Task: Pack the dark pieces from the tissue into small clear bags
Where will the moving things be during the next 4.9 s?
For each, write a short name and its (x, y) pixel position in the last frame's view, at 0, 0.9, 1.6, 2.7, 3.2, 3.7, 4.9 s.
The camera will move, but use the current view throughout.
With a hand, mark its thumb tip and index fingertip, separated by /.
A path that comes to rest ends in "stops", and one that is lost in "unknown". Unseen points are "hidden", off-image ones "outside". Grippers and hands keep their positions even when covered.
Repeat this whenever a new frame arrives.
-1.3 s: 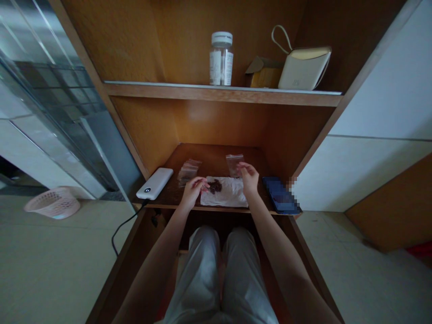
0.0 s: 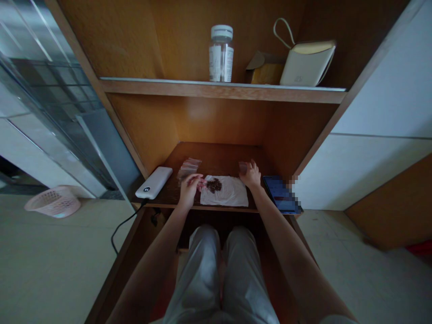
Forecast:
small clear zip bag: hidden (188, 170) (195, 175) (197, 181) (198, 180) (198, 178) (198, 177)
left hand: (200, 177)/(201, 177) (192, 173)/(191, 172) (193, 173)/(195, 173) (199, 178)/(201, 179) (201, 182)/(201, 183) (200, 181)/(200, 184) (201, 181)/(200, 178)
right hand: (241, 173)/(245, 163) (243, 170)/(246, 162) (233, 167)/(228, 163) (200, 183)/(199, 183) (204, 181)/(202, 181) (207, 175)/(206, 173) (205, 171)/(207, 174)

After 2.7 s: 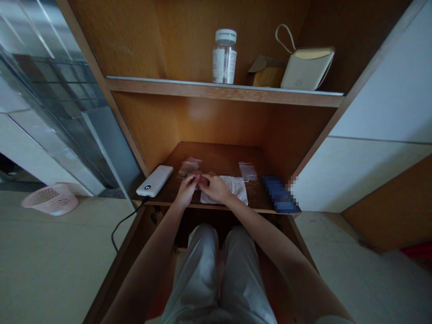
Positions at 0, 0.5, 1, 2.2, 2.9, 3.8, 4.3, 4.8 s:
small clear zip bag: (198, 180) (199, 179) (199, 177) (199, 176) (202, 178) (204, 178) (208, 181) (209, 179)
left hand: (200, 177)/(202, 178) (201, 181)/(202, 182) (200, 180)/(200, 183) (201, 180)/(201, 177) (209, 184)/(210, 178) (201, 181)/(200, 171) (208, 185)/(205, 176) (210, 185)/(208, 173)
right hand: (200, 182)/(199, 182) (204, 180)/(203, 181) (207, 174)/(206, 172) (206, 170)/(208, 173) (205, 173)/(206, 180) (211, 175)/(208, 176) (227, 170)/(221, 166) (226, 170)/(218, 168)

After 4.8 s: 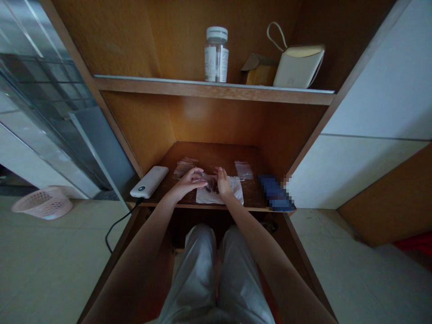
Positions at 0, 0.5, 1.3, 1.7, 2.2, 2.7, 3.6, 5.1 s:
small clear zip bag: (205, 179) (202, 177) (205, 176) (205, 179) (203, 181) (203, 189) (204, 191) (205, 184)
left hand: (205, 184)/(204, 173) (200, 180)/(197, 172) (200, 178)/(201, 177) (200, 179)/(200, 178) (200, 179)/(198, 180) (201, 180)/(200, 180) (203, 184)/(202, 183) (199, 179)/(202, 177)
right hand: (221, 169)/(214, 168) (215, 172)/(213, 177) (217, 175)/(215, 174) (216, 175)/(211, 175) (209, 177)/(208, 178) (208, 179)/(207, 182) (204, 183)/(203, 184) (210, 175)/(206, 175)

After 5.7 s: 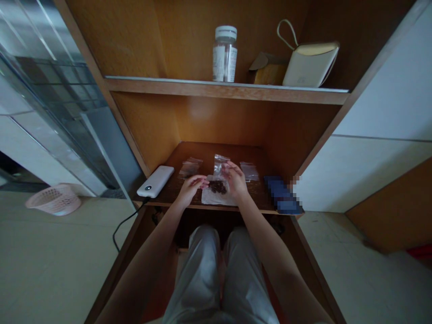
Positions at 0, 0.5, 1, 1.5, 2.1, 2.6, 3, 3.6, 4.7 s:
small clear zip bag: (221, 167) (248, 169) stops
small clear zip bag: hidden hidden hidden hidden hidden hidden (193, 163) (204, 175) (201, 172)
left hand: (205, 179)/(207, 178) (206, 179)/(207, 180) (205, 179)/(207, 180) (206, 180)/(207, 181) (192, 177)/(193, 171) (195, 177)/(197, 178) (188, 159)/(188, 160) (198, 173)/(196, 173) (196, 174)/(192, 168)
right hand: (228, 167)/(228, 163) (252, 167)/(249, 163) (241, 169)/(248, 160) (241, 170)/(244, 162) (241, 170)/(243, 163) (240, 170)/(244, 163) (240, 170)/(244, 163) (240, 170)/(244, 163) (211, 172)/(210, 173)

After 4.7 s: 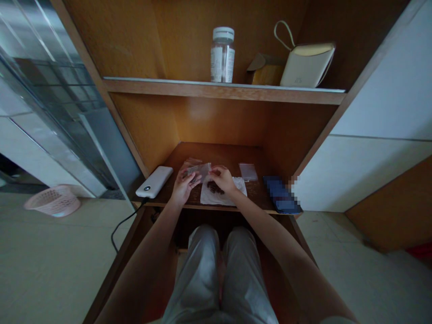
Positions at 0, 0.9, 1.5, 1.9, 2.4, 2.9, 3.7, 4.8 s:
small clear zip bag: (200, 173) (198, 178) (198, 175) (198, 174) (201, 172) (201, 172) (211, 180) (206, 176)
left hand: (195, 175)/(190, 168) (198, 177)/(198, 176) (200, 180)/(199, 181) (201, 180)/(198, 182) (196, 175)/(194, 176) (205, 181)/(207, 172) (211, 184)/(209, 173) (207, 183)/(205, 170)
right hand: (210, 172)/(209, 173) (201, 179)/(198, 178) (203, 179)/(202, 179) (207, 170)/(208, 168) (209, 170)/(208, 173) (207, 164)/(208, 170) (227, 169)/(220, 165) (218, 175)/(217, 177)

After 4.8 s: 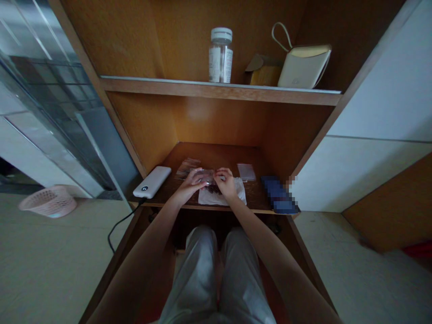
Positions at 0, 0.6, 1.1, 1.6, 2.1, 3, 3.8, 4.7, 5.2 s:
small clear zip bag: (205, 176) (210, 176) (209, 185) (206, 185) (207, 186) (207, 189) (207, 193) (209, 185) (215, 169)
left hand: (205, 183)/(203, 170) (203, 180)/(207, 178) (206, 182)/(206, 182) (202, 177)/(202, 181) (199, 177)/(201, 181) (205, 181)/(205, 183) (207, 184)/(206, 186) (201, 179)/(201, 180) (200, 176)/(203, 179)
right hand: (216, 175)/(215, 177) (223, 172)/(220, 172) (211, 178)/(209, 173) (213, 177)/(212, 178) (214, 176)/(213, 179) (210, 180)/(210, 182) (207, 183)/(207, 185) (215, 173)/(213, 174) (226, 168)/(223, 169)

